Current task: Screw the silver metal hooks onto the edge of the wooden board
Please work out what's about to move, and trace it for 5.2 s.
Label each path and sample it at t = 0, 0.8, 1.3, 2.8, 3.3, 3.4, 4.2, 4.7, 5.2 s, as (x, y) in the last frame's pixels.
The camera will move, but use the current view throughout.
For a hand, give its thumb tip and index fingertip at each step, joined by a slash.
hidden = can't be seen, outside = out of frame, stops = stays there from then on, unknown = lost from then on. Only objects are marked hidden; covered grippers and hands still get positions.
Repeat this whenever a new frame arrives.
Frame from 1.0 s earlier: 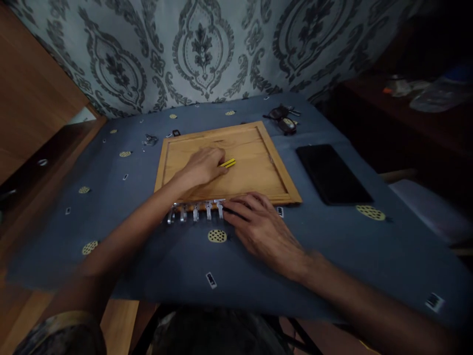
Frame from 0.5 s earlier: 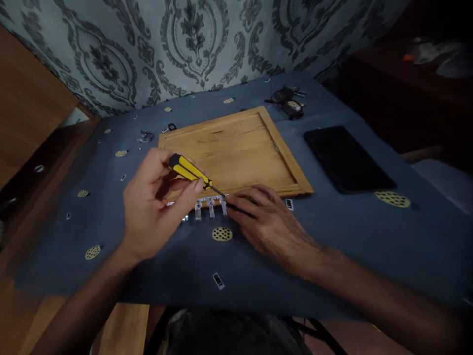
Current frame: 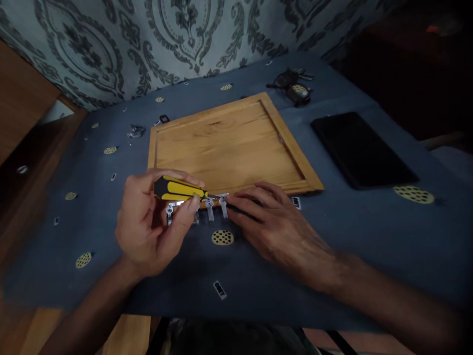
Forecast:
yellow and black screwdriver: (189, 190) (198, 190) (207, 170) (203, 169) (202, 170) (201, 172) (201, 164) (204, 166) (204, 170)
left hand: (199, 198)/(190, 176) (207, 199)/(202, 161) (228, 188)/(219, 146) (210, 175)/(214, 126) (212, 178)/(233, 129) (213, 179)/(230, 127) (215, 175)/(204, 120) (215, 176)/(216, 133) (216, 177)/(221, 140)

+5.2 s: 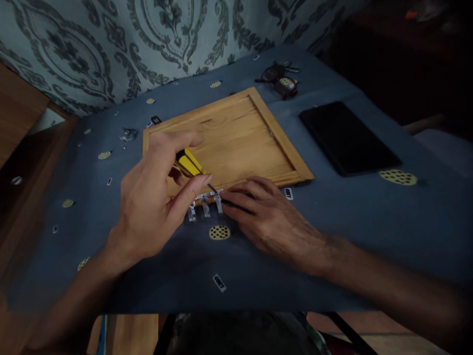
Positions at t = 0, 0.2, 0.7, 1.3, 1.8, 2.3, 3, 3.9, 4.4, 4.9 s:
yellow and black screwdriver: (194, 168) (191, 165) (190, 165) (187, 167) (192, 166) (190, 165) (188, 168) (192, 171) (184, 165) (191, 168)
left hand: (206, 174)/(206, 138) (203, 175)/(199, 125) (199, 174)/(202, 133) (195, 174)/(204, 131) (200, 176)/(208, 138) (199, 176)/(199, 125) (199, 173)/(202, 127) (206, 178)/(215, 136) (194, 175)/(201, 125) (198, 179)/(206, 134)

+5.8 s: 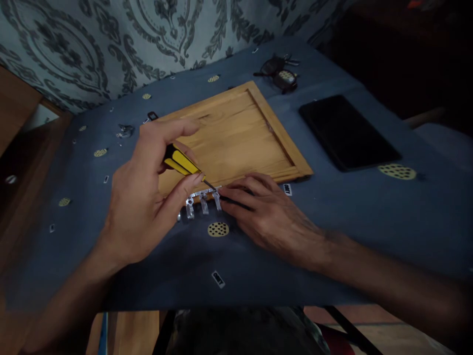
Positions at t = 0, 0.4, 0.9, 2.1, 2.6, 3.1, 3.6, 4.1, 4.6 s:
yellow and black screwdriver: (188, 166) (188, 165) (186, 164) (206, 166) (210, 163) (192, 168) (194, 169) (200, 169) (209, 165)
left hand: (205, 182)/(200, 123) (205, 180)/(199, 128) (204, 175)/(206, 137) (193, 65)/(223, 117) unknown

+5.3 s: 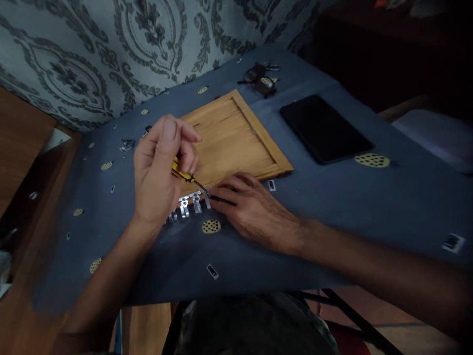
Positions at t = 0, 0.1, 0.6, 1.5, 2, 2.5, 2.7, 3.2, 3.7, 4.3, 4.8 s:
left hand: (181, 106)/(197, 144) (186, 126)/(197, 148) (195, 163)/(190, 159) (192, 171)/(190, 164) (186, 174)/(176, 149) unknown

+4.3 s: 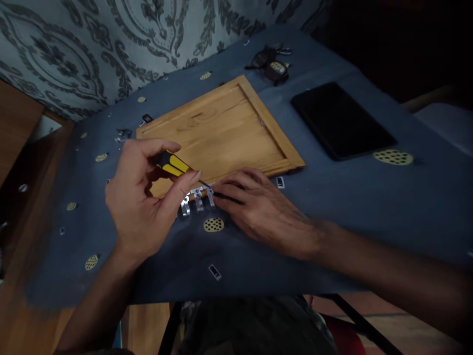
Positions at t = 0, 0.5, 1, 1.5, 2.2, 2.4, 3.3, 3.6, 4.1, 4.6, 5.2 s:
yellow and black screwdriver: (180, 169) (180, 165) (178, 167) (178, 168) (175, 167) (176, 167) (177, 168) (173, 165) (161, 161) (171, 165) (177, 168)
left hand: (198, 167)/(187, 150) (190, 168)/(184, 143) (184, 167)/(182, 147) (187, 165)/(180, 136) (185, 166)/(175, 143) (186, 167)/(176, 141) (195, 169)/(190, 146) (185, 164)/(167, 129) (174, 160)/(152, 126) (180, 165)/(170, 135) (195, 169)/(179, 149)

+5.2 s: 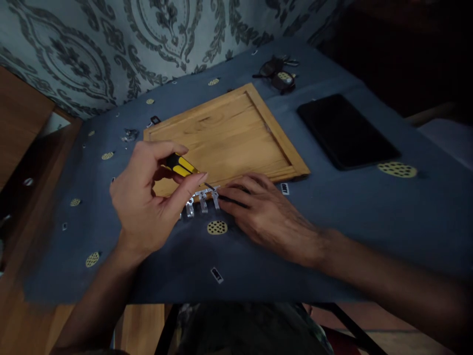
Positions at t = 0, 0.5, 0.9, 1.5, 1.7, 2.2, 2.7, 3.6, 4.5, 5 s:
yellow and black screwdriver: (188, 170) (187, 167) (188, 165) (183, 166) (183, 166) (188, 167) (191, 167) (185, 165) (187, 165) (157, 155)
left hand: (205, 171)/(192, 151) (198, 167)/(190, 144) (196, 171)/(201, 140) (192, 166)/(186, 131) (197, 167)/(190, 132) (199, 170)/(198, 136) (205, 172)/(207, 137) (198, 168)/(189, 126) (196, 168)/(192, 133) (172, 148)/(157, 120)

